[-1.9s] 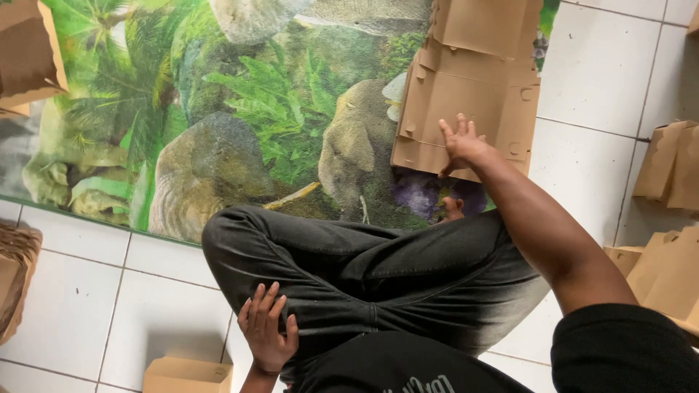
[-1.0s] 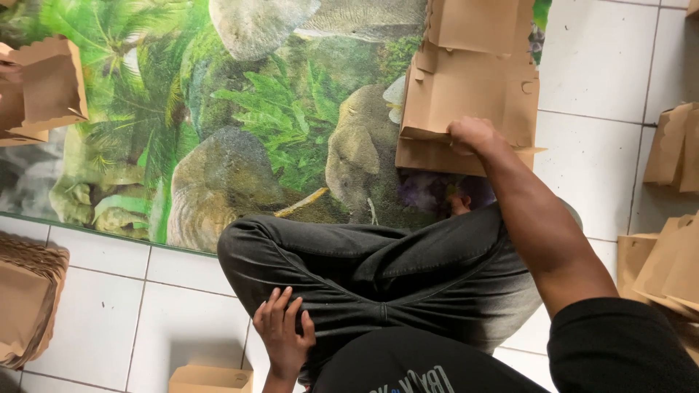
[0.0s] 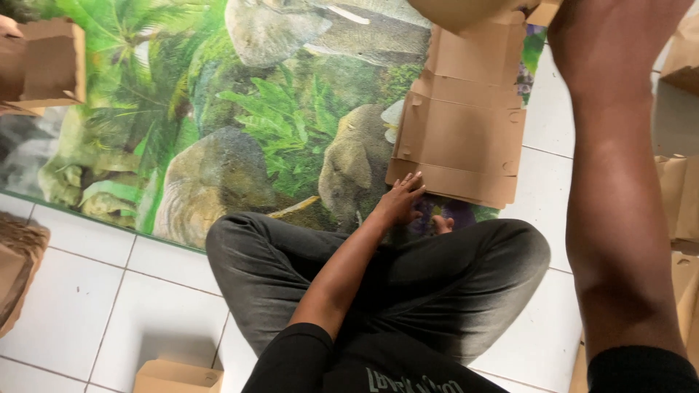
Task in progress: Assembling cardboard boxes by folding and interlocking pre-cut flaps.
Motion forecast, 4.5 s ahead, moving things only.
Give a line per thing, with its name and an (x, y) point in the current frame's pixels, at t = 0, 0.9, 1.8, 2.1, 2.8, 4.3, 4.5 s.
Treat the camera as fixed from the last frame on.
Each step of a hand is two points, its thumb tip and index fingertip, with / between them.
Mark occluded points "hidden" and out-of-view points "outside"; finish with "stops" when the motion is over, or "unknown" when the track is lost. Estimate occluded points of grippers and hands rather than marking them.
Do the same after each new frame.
brown cardboard box blank with scalloped lid: (470, 11) (310, 124) (312, 123) stops
left hand: (421, 217)/(425, 188) (361, 227)/(362, 200) (346, 216)/(347, 195) (346, 217)/(348, 195) (349, 225)/(346, 194) (302, 189)/(264, 190) (302, 209)/(268, 186)
right hand: (561, 12)/(562, 20) (382, 194)/(395, 180) (361, 214)/(361, 212) (357, 209)/(361, 208) (358, 203)/(359, 199) (336, 206)/(321, 194) (335, 204)/(322, 194)

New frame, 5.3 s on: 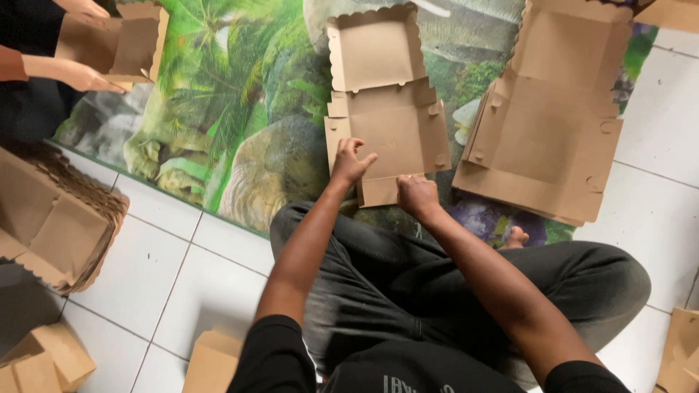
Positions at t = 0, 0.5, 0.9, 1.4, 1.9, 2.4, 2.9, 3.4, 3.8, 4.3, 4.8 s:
left hand: (378, 157)/(363, 145) (355, 126)/(317, 107) (377, 135)/(355, 107) (378, 135)/(357, 104) (381, 135)/(359, 108) (374, 162)/(353, 158) (360, 194)/(353, 191) (404, 199)/(396, 176) (429, 191)/(418, 174) (429, 186)/(417, 174) (426, 181)/(421, 171)
right hand: (403, 192)/(399, 186) (419, 126)/(415, 115) (413, 128)/(403, 99) (408, 123)/(404, 105) (403, 121)/(405, 98) (432, 167)/(429, 153) (425, 189)/(435, 189) (417, 178)/(424, 189) (416, 169)/(425, 181) (446, 159)/(457, 156) (438, 174)/(444, 163)

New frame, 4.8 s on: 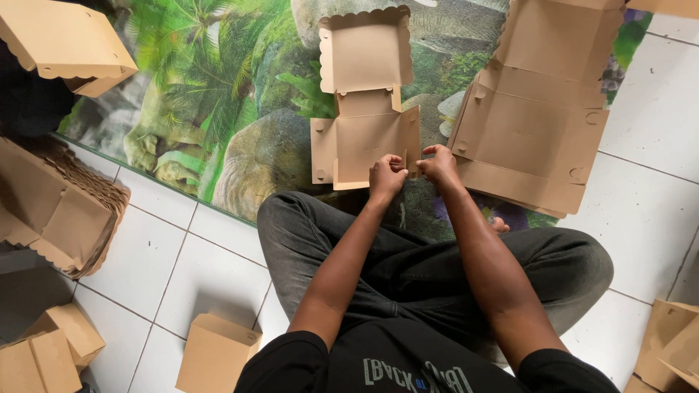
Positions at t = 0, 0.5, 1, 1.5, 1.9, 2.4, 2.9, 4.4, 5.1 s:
brown cardboard box blank with scalloped lid: (368, 114) (368, 112) (369, 112) (369, 114) (368, 114) (370, 115) (369, 115) (379, 123) (372, 126)
left hand: (406, 172)/(401, 162) (407, 171)/(404, 160) (402, 170)/(403, 160) (405, 172)/(404, 162) (403, 173)/(403, 162) (404, 175)/(404, 163) (405, 175)/(406, 163) (365, 171)/(364, 163) (334, 185)/(322, 163)
right hand: (419, 165)/(425, 154) (407, 169)/(415, 158) (407, 169)/(415, 156) (407, 171)/(410, 163) (414, 172)/(412, 163) (410, 172)/(410, 164) (408, 174)/(407, 165) (425, 175)/(427, 170) (352, 200)/(355, 186)

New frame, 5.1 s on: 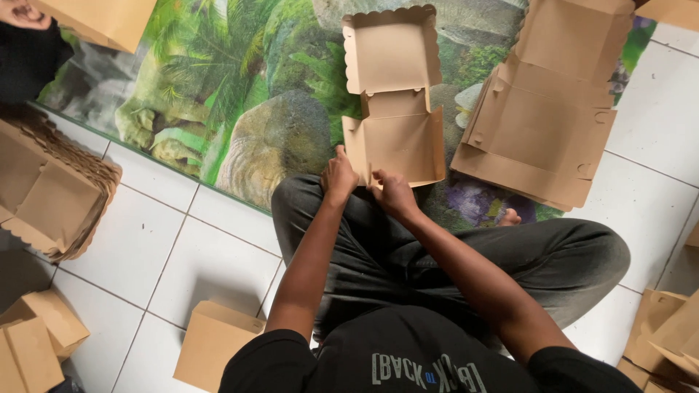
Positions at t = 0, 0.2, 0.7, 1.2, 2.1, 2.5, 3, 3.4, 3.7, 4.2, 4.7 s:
left hand: (351, 173)/(340, 149) (358, 175)/(344, 153) (364, 174)/(351, 159) (369, 178)/(350, 162) (370, 181)/(360, 162) (370, 184)/(361, 164) (368, 186)/(360, 166) (367, 185)/(359, 167) (369, 184)/(358, 167) (370, 183)/(357, 170) (377, 178)/(362, 166)

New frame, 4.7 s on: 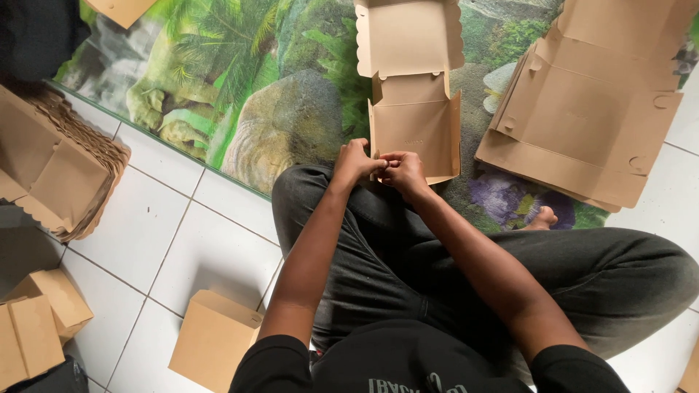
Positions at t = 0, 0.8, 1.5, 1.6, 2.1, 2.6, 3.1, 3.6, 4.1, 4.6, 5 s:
brown cardboard box blank with scalloped lid: (412, 102) (412, 102) (412, 103) (410, 100) (411, 101) (415, 110) (420, 117) (421, 124) stops
left hand: (389, 164)/(373, 151) (381, 169)/(376, 169) (381, 119)/(359, 118) (385, 90)/(366, 89) (385, 97)/(380, 76) (375, 123)/(384, 94) (382, 133)/(397, 105) (391, 134)/(399, 116) (403, 124)/(405, 110) (424, 125)/(432, 116) (459, 126)/(450, 124)
right hand: (379, 168)/(379, 158) (383, 179)/(385, 163) (444, 145)/(445, 130) (453, 158)/(454, 144) (444, 124)/(449, 103) (443, 126)/(458, 83) (446, 133)/(456, 87) (449, 130)/(451, 111) (453, 131)/(453, 111) (469, 117)/(463, 102) (466, 118)/(481, 98)

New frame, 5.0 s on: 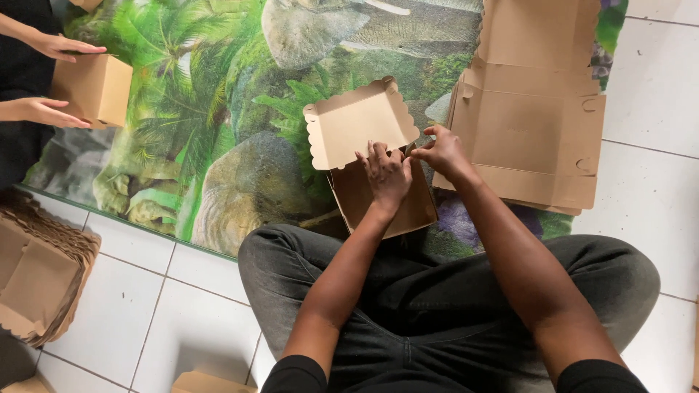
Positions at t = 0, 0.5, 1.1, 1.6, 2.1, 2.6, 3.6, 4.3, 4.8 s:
left hand: (409, 162)/(400, 162) (403, 160)/(405, 161) (405, 161)/(402, 159) (405, 160)/(404, 160) (405, 161)/(404, 161) (410, 161)/(407, 158) (416, 157)/(411, 152) stops
right hand: (414, 154)/(425, 133) (412, 158)/(424, 140) (408, 157)/(425, 136) (408, 158)/(422, 137) (411, 159)/(416, 147) (414, 160)/(416, 150) stops

